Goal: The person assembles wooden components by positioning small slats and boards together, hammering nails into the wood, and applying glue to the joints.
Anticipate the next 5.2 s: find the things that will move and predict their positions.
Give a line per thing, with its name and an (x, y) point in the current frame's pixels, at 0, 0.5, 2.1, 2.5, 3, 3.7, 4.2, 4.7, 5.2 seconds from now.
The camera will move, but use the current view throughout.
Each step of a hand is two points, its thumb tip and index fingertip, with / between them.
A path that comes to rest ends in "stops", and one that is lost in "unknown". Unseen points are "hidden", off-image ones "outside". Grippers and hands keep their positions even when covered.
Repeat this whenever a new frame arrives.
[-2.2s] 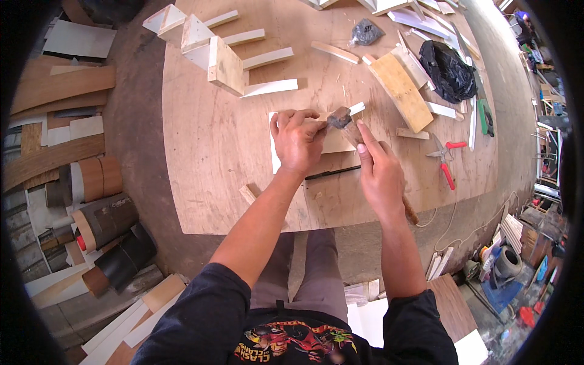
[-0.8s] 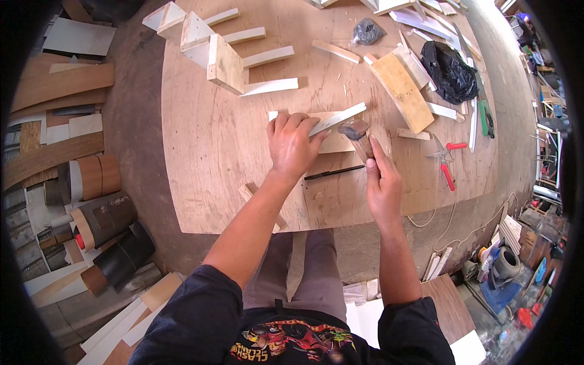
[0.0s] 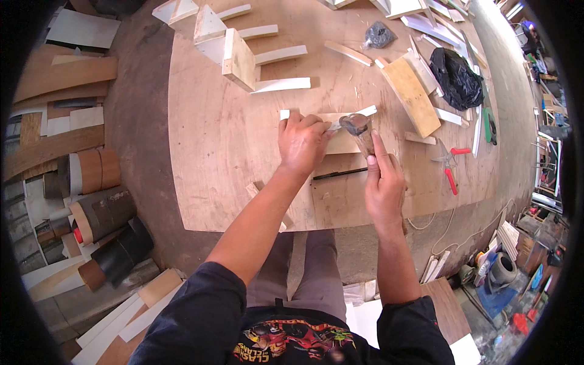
hammer with wooden handle: (365, 144) (362, 143) (398, 158) (395, 154) (405, 172) stops
left hand: (331, 133)/(327, 128) (330, 135)/(328, 128) (334, 133)/(330, 122) (373, 125)/(366, 109) (439, 82)/(434, 71) (431, 87)/(425, 74) (431, 88)/(427, 75) (424, 76)/(423, 64) (363, 46)/(358, 38)
right hand: (372, 157)/(376, 131) (367, 159)/(371, 134) (395, 164)/(403, 149) (398, 153)/(406, 139) (442, 80)/(442, 75) (438, 81)/(435, 79) (442, 77)/(439, 79) (434, 74)/(434, 71) (370, 42)/(369, 41)

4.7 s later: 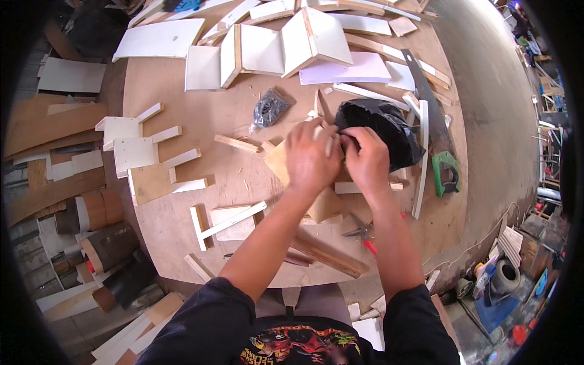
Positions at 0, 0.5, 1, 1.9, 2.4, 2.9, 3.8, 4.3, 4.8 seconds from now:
long white wooden slat: (234, 220) (234, 220) (234, 220) (234, 220) (234, 220) (234, 220) (239, 204) (238, 200) (241, 206)
small metal nail: hidden hidden hidden (290, 106) (287, 181) (276, 238) (237, 215) (234, 212) hidden
left hand: (333, 142)/(331, 127) (263, 120)/(260, 110) (264, 116)/(262, 109) (262, 123)/(258, 116) (211, 218)/(206, 212) (221, 231)/(216, 223) (240, 224)/(230, 215) (240, 221)/(231, 216) (238, 227)/(232, 224)
right hand: (346, 136)/(347, 132) (274, 109)/(275, 107) (279, 111)/(278, 108) (288, 105)/(286, 103) (286, 181)/(285, 173) (275, 240)/(277, 234) (242, 215)/(239, 213) (239, 211)/(236, 211) (322, 174)/(326, 173)

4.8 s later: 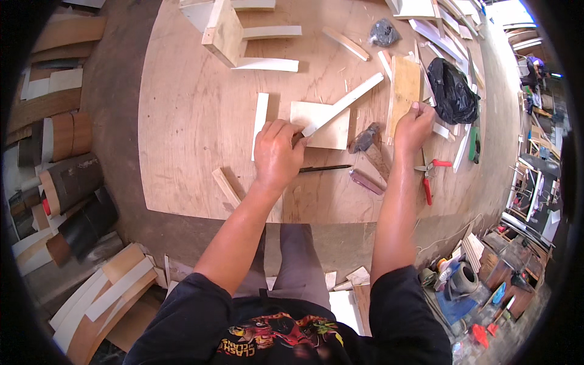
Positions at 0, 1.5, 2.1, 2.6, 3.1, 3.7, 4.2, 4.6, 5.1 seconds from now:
long white wooden slat: (341, 104) (344, 110) (347, 108) (345, 105) (344, 104) (343, 106) (344, 103) (343, 108) (357, 103)
yellowish rectangular wooden board: (404, 99) (380, 102) (384, 103) (384, 103) (371, 108) (424, 85) (416, 53) stops
white slat with bare wood edges: (387, 67) (387, 67) (394, 79) (388, 80) (392, 79) (392, 79) (392, 81) (375, 88) (379, 86)
left hand: (303, 139)/(299, 131) (291, 144)/(288, 135) (287, 141)/(285, 133) (288, 137)/(283, 130) (287, 139)/(282, 130) (286, 138)/(281, 130) (286, 136)/(282, 128) (285, 140)/(282, 132) (300, 135)/(299, 124)
right hand: (409, 103)/(412, 104) (397, 94)/(400, 93) (391, 88)/(394, 86) (385, 92)/(391, 93) (388, 117)/(393, 118) (437, 108)/(440, 108) (417, 102)/(419, 99) (390, 121)/(391, 119) (395, 115)/(395, 114)

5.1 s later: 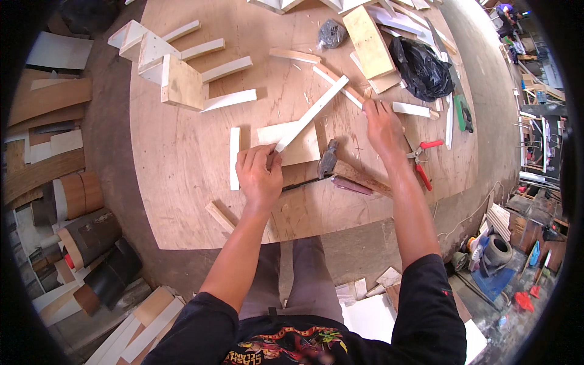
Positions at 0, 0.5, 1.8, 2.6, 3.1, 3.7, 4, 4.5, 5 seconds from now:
hammer with wooden handle: (356, 175) (356, 175) (356, 175) (343, 169) (346, 169) (345, 170) (344, 169) (329, 159) (303, 154)
small metal nail: hidden (300, 154) (276, 145) (275, 140) (273, 142) (277, 144) (281, 143) (284, 142) (285, 141)
right hand: (368, 112)/(368, 110) (309, 152)/(313, 148) (320, 156)/(323, 149) (331, 171)/(341, 157) (330, 172)/(340, 157) (332, 178)/(343, 159) (334, 177)/(343, 158) (320, 164)/(323, 148) (302, 160)/(302, 123)

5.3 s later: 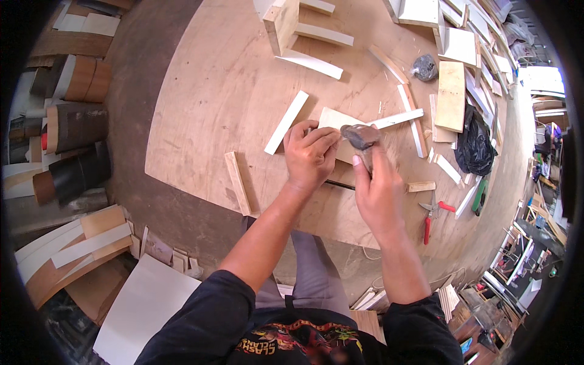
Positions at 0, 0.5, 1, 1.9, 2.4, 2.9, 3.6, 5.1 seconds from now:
hammer with wooden handle: (366, 157) (377, 163) (366, 158) (380, 188) (384, 212) (393, 216) stops
long white wooden slat: (382, 122) (380, 124) (380, 123) (384, 125) (346, 138) (215, 150) (248, 54) (330, 9)
left hand: (334, 141)/(336, 135) (334, 144)/(334, 130) (334, 144)/(333, 132) (342, 146)/(341, 133) (288, 148)/(285, 134) (165, 142)/(163, 124) (187, 36)/(197, 33) outside
right hand: (355, 160)/(371, 128) (368, 166)/(383, 143) (357, 162)/(377, 127) (372, 192)/(392, 167) (358, 183)/(390, 162) (230, 163)/(231, 148) (240, 88)/(256, 75) (333, 23)/(342, 17)

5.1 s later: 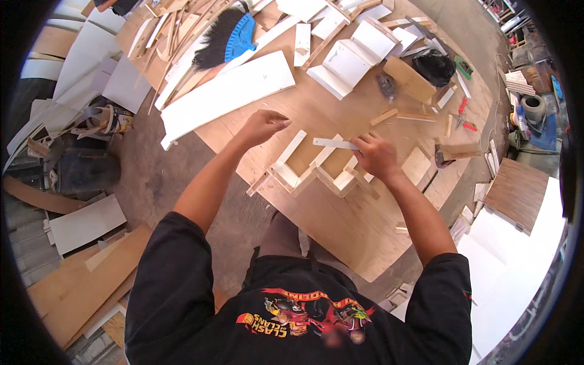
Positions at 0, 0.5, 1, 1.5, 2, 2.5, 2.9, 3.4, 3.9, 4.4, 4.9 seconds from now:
long white wooden slat: (343, 144) (325, 146) (330, 148) (332, 148) stops
left hand: (289, 123)/(284, 122) (299, 140)/(300, 136) (296, 150)/(300, 140) (294, 149)/(298, 139) (296, 152)/(299, 141) (298, 152)/(300, 141) (296, 152)/(298, 140) (296, 152)/(300, 140) (296, 152)/(299, 141) (296, 152)/(300, 140) (300, 151)/(302, 138)
right hand: (357, 149)/(354, 141) (337, 155)/(335, 145) (351, 157)/(353, 139) (367, 158)/(368, 147) (371, 157)/(371, 146) stops

